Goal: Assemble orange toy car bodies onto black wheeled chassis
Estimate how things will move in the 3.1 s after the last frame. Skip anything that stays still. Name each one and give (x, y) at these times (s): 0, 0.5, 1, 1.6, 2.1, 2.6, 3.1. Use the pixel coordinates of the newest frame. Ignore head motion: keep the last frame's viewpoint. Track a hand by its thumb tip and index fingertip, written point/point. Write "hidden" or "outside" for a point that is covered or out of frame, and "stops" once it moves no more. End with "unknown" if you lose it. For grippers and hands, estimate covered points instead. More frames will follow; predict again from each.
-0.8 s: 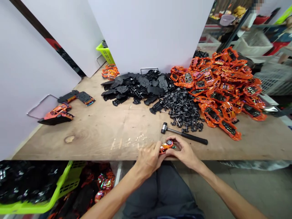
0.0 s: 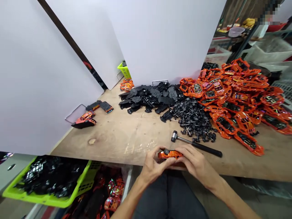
orange toy car body: (170, 156) (172, 156) (173, 157) (172, 157) (178, 161) (165, 176) (162, 175)
black wheeled chassis: (169, 153) (172, 152) (173, 153) (172, 153) (177, 156) (165, 175) (163, 173)
small black-handled mallet: (197, 145) (197, 145) (197, 145) (197, 145) (197, 145) (200, 148) (195, 159)
left hand: (174, 157)/(170, 151) (171, 154)/(170, 155) (171, 152)/(170, 155) (171, 155)/(170, 156) (177, 168)/(173, 159) (165, 178)/(173, 174) (161, 175)/(169, 170)
right hand: (178, 157)/(173, 152) (175, 158)/(176, 153) (175, 159)/(176, 154) (175, 159)/(175, 154) (174, 162)/(175, 157) (186, 149)/(182, 144) (186, 164)/(171, 157)

